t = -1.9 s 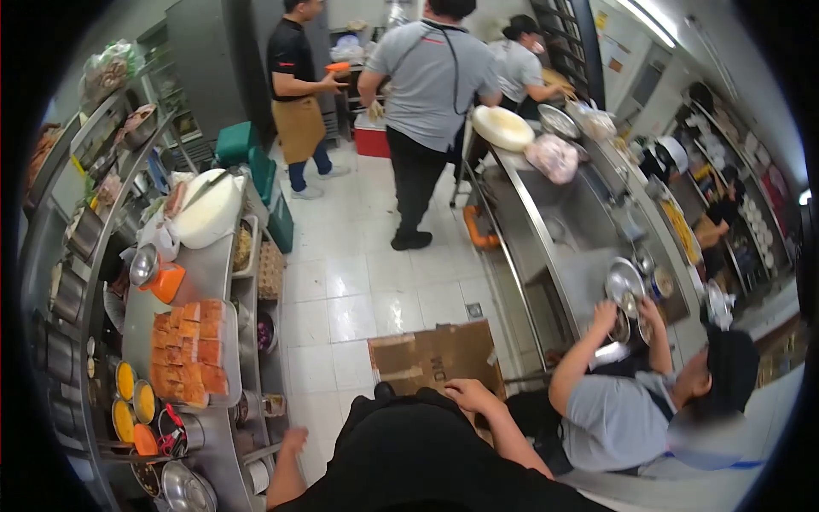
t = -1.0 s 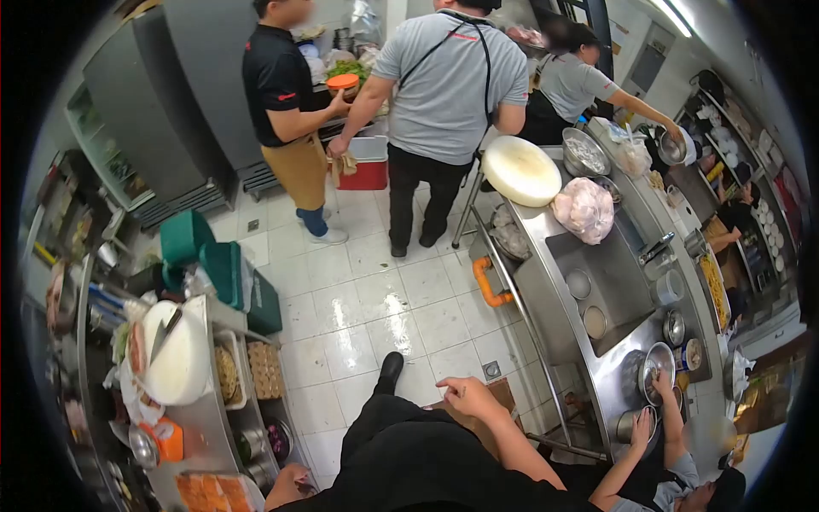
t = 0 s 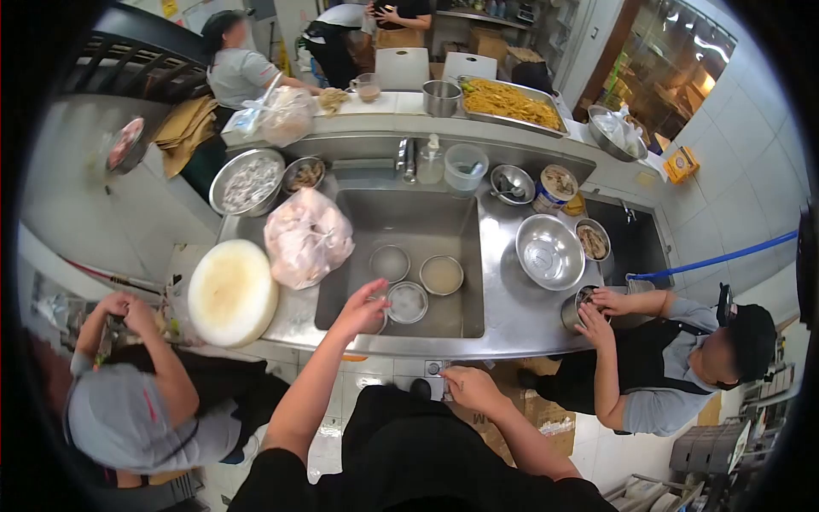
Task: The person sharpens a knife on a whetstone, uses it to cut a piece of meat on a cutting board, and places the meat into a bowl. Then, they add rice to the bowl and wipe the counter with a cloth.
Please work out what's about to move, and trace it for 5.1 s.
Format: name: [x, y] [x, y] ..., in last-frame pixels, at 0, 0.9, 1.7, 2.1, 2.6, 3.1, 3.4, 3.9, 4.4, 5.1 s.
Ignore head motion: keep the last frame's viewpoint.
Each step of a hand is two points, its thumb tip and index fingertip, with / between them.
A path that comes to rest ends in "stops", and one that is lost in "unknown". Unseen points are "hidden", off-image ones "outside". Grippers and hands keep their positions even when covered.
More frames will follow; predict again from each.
left hand: [384, 298]/[385, 280] [396, 199]/[407, 199] [414, 223]/[413, 230] [390, 212]/[405, 212] [397, 202]/[399, 200] [400, 202]/[397, 204] [410, 185]/[400, 180] [416, 329]/[405, 319] outside outside
right hand: [450, 380]/[442, 373] [398, 219]/[397, 204] [406, 217]/[403, 229] [382, 219]/[386, 209] [399, 194]/[389, 197] [395, 199]/[392, 201] [408, 208]/[403, 210] [421, 304]/[420, 295] [403, 386]/[398, 385] outside/[400, 509]

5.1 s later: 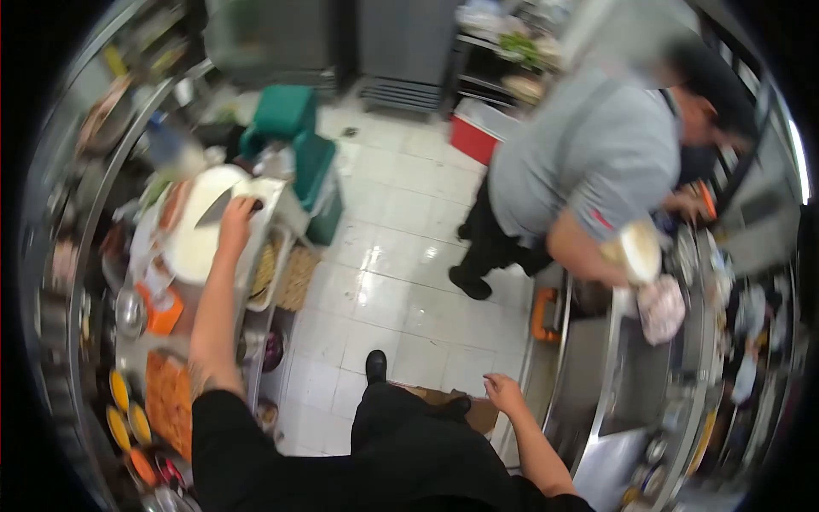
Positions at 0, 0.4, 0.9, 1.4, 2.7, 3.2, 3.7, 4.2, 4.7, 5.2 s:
kitchen knife with black handle: [220, 206] [539, 371] [666, 439] [657, 399] [670, 382] [676, 370] [678, 367] [679, 374] [674, 373] [665, 380]
left hand: [253, 214]/[257, 201] [513, 369]/[532, 357] [642, 446]/[653, 450] [672, 384]/[681, 376] [671, 381]/[674, 376] [659, 358]/[647, 369] [666, 351]/[661, 365] [657, 348]/[649, 356] [670, 382]/[669, 386] [672, 377]/[670, 376]
right hand: [487, 384]/[486, 377] [540, 418]/[532, 413] [654, 443]/[650, 436] [651, 403]/[646, 405] [664, 388]/[660, 386] [663, 386]/[663, 388] [665, 378]/[665, 377] [670, 383]/[666, 381] [661, 387]/[662, 393] [654, 386]/[653, 390]

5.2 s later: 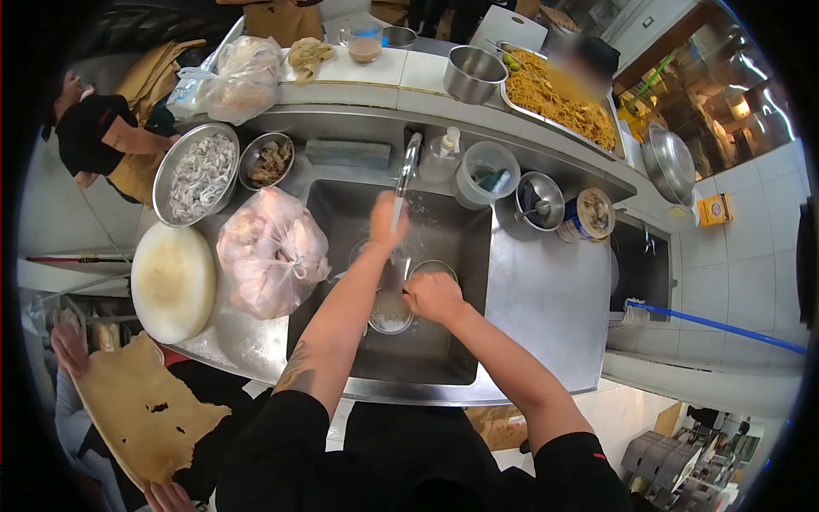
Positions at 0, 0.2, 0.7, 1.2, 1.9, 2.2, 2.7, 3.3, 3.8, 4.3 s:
kitchen knife with black handle: [397, 273] [407, 264] [370, 259] [416, 267] [433, 273] [431, 283] [444, 261] [438, 280] [419, 284] [457, 334]
blue-gray whetstone: [348, 155] [348, 155] [348, 155] [348, 155] [348, 155] [348, 155] [348, 155] [348, 155] [354, 153] [377, 210]
left hand: [401, 199]/[401, 196] [394, 213]/[398, 234] [430, 245]/[430, 228] [393, 197]/[403, 212] [437, 243]/[437, 224] [397, 204]/[399, 208] [432, 258]/[428, 235] [370, 209]/[367, 202] [348, 159]/[353, 143] [372, 203]/[369, 202]
right hand: [405, 298]/[414, 294] [419, 289]/[427, 287] [420, 283]/[428, 281] [427, 291]/[436, 290] [430, 297]/[440, 298] [433, 306]/[444, 306] [436, 289]/[445, 288] [441, 295]/[444, 293] [424, 300]/[422, 309] [464, 354]/[463, 363]

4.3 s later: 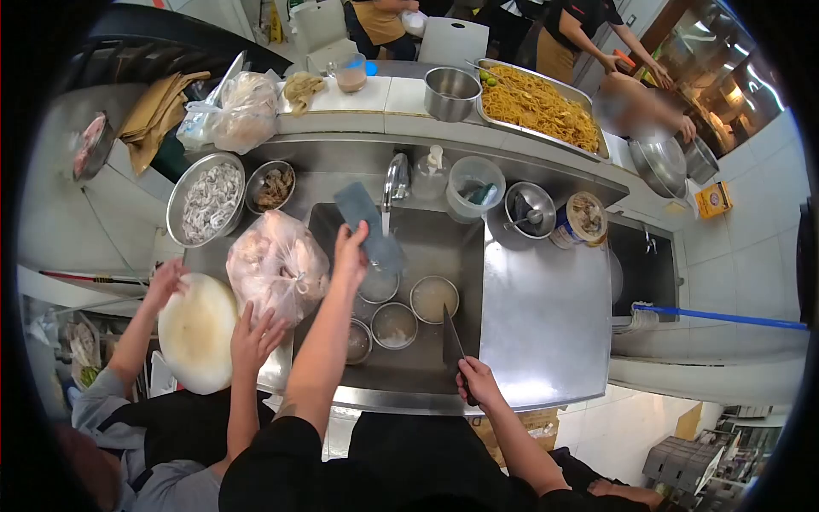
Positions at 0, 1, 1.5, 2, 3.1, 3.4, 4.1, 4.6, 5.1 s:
kitchen knife with black handle: [452, 342] [472, 358] [473, 274] [456, 297] [442, 314] [454, 289] [437, 338] [448, 333] [434, 295]
blue-gray whetstone: [370, 228] [438, 278] [446, 307] [432, 292] [424, 270] [433, 294] [420, 276] [371, 249] [427, 274]
left hand: [365, 221]/[363, 221] [407, 265]/[444, 263] [417, 278]/[450, 278] [402, 272]/[437, 271] [388, 258]/[422, 251] [409, 273]/[432, 256] [389, 265]/[410, 247] [329, 242]/[367, 228] [377, 275]/[404, 258]
right hand: [459, 362]/[459, 370] [480, 373]/[501, 381] [474, 300]/[485, 313] [459, 321]/[474, 333] [455, 338]/[470, 342] [461, 313]/[480, 325] [453, 358]/[469, 360] [478, 378]/[475, 352] [463, 357]/[459, 329]

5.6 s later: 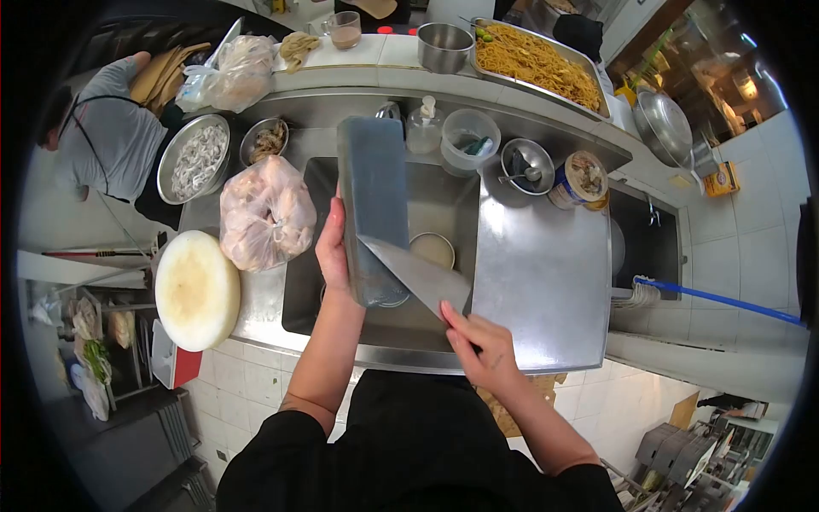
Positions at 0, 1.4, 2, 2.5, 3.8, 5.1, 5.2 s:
kitchen knife with black handle: [425, 278] [405, 293] [398, 293] [377, 273] [467, 279] [418, 317] [411, 290]
blue-gray whetstone: [374, 211] [381, 233] [381, 237] [409, 239] [321, 204] [350, 219] [372, 237]
left hand: [330, 206]/[372, 193] [334, 227]/[389, 219] [325, 220]/[365, 196] [346, 230]/[384, 206] [277, 198]/[315, 180] [312, 207]/[341, 180] [334, 227]/[364, 202]
right hand: [445, 323]/[438, 291] [439, 331]/[425, 306] [444, 333]/[430, 309] [432, 322]/[415, 298] [462, 333]/[458, 308] [430, 335]/[454, 338] [426, 305]/[450, 312]

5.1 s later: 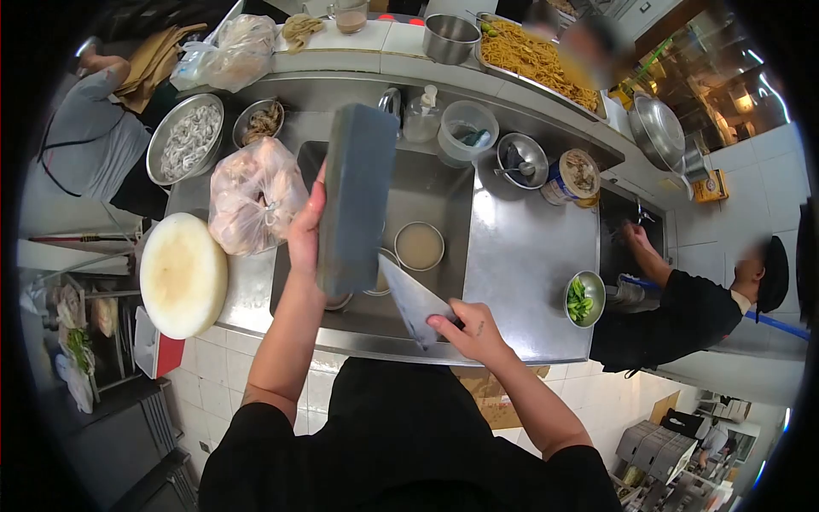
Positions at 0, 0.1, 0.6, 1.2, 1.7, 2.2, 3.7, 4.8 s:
kitchen knife with black handle: [416, 303] [411, 276] [432, 282] [360, 197] [391, 224] [409, 283] outside outside
blue-gray whetstone: [357, 200] [379, 219] [280, 138] [337, 117] [324, 125] hidden hidden hidden
left hand: [317, 187]/[346, 161] [338, 208]/[367, 185] [279, 130]/[294, 128] [331, 129]/[340, 111] [375, 169]/[373, 166] [323, 406]/[314, 397] outside outside
right hand: [428, 321]/[451, 326] [426, 291]/[449, 299] [433, 294]/[443, 303] [387, 214]/[369, 204] [395, 239]/[397, 242] [414, 292]/[422, 297] outside outside

